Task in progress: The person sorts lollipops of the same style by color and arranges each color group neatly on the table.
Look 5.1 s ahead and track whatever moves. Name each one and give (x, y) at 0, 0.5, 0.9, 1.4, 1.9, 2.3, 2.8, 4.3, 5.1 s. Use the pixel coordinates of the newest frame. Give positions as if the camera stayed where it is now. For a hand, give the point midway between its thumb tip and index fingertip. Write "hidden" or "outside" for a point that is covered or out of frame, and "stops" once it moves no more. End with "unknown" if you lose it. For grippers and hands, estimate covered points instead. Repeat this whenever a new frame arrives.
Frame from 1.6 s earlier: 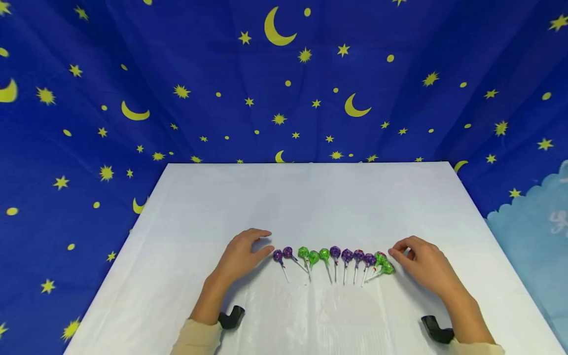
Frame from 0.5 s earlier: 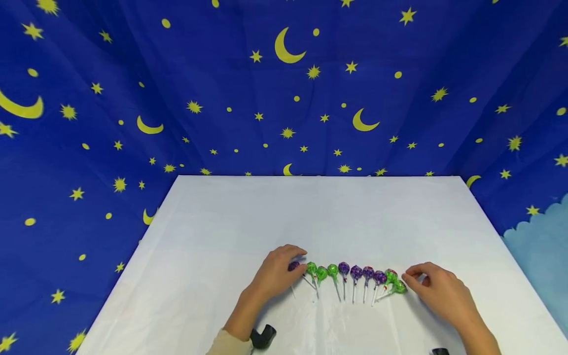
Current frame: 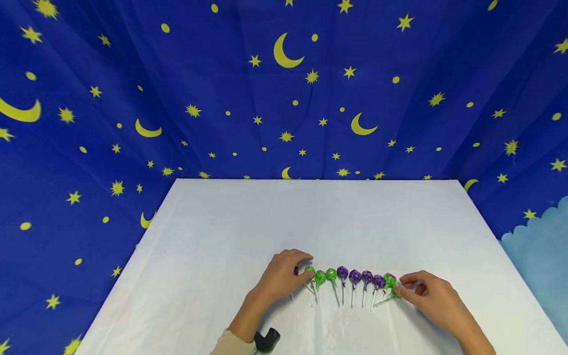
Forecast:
green lollipop: (310, 272) (310, 271) (309, 274) (308, 273) (308, 262) (310, 250) (307, 237) (314, 207) (314, 201)
left hand: (311, 265) (313, 270) (311, 274) (310, 273) (308, 261) (311, 249) (308, 237) (316, 207) (315, 201)

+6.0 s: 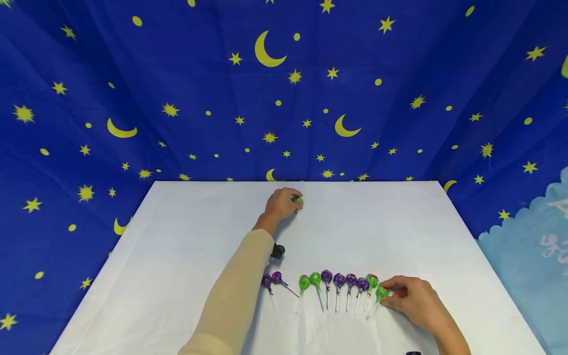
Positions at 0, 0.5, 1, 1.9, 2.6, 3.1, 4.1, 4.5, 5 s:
green lollipop: (382, 293) (381, 293) (381, 293) (381, 292) (381, 292) (381, 293) (381, 293) (382, 290) (370, 267)
left hand: (301, 199) (297, 197) (297, 196) (299, 220) (309, 265) (307, 280) (303, 283) stops
right hand: (380, 295) (379, 294) (379, 294) (379, 294) (379, 294) (378, 294) (378, 294) (379, 291) (368, 268)

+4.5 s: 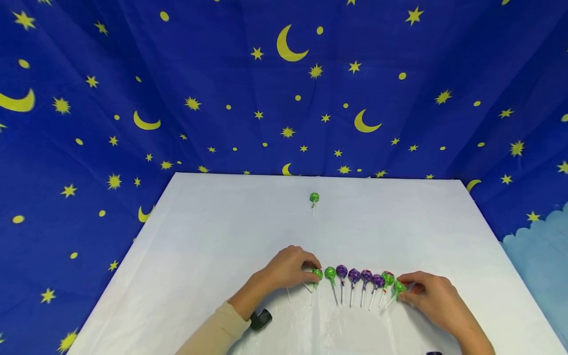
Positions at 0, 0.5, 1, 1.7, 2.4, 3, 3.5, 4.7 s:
green lollipop: (399, 288) (387, 265) (375, 251) (364, 238) (355, 227) (342, 214) (335, 210) (326, 198)
right hand: (396, 290) (385, 266) (373, 252) (362, 238) (353, 228) (341, 213) (334, 209) (325, 199)

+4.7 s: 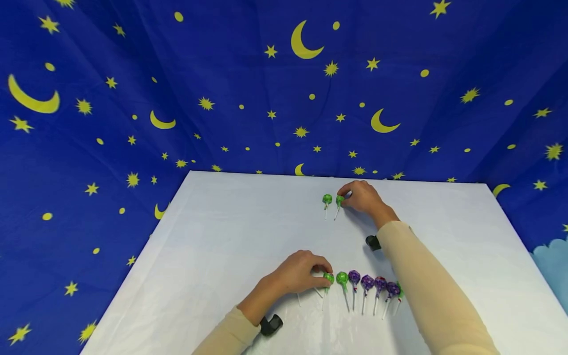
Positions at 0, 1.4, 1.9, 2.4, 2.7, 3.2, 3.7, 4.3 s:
right hand: (338, 200) (335, 200) (339, 200) (348, 202) (352, 204) (356, 208) (360, 219) (368, 227)

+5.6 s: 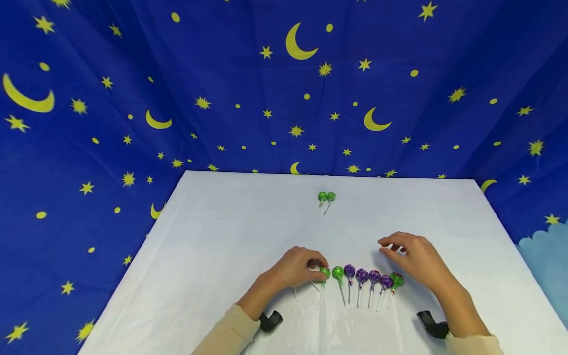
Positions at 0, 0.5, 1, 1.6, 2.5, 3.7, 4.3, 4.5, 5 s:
green lollipop: (325, 273) (325, 273) (325, 273) (325, 273) (319, 256) (313, 229) (312, 215) (312, 209) (307, 206)
left hand: (326, 275) (326, 275) (326, 275) (326, 274) (320, 257) (312, 229) (313, 214) (312, 208) (307, 204)
right hand: (378, 249) (390, 265) (393, 276) (392, 279) stops

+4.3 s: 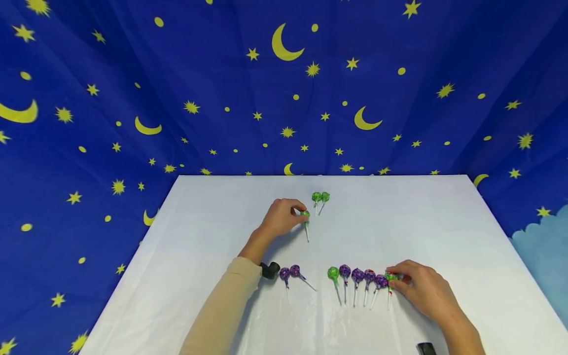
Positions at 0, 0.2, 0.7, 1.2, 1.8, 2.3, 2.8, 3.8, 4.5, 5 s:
green lollipop: (305, 216) (305, 210) (300, 207) (299, 205) (302, 201) (305, 199) stops
left hand: (306, 215) (305, 209) (300, 205) (299, 203) (302, 200) (306, 197) (305, 196) (306, 195) (299, 193) (311, 209)

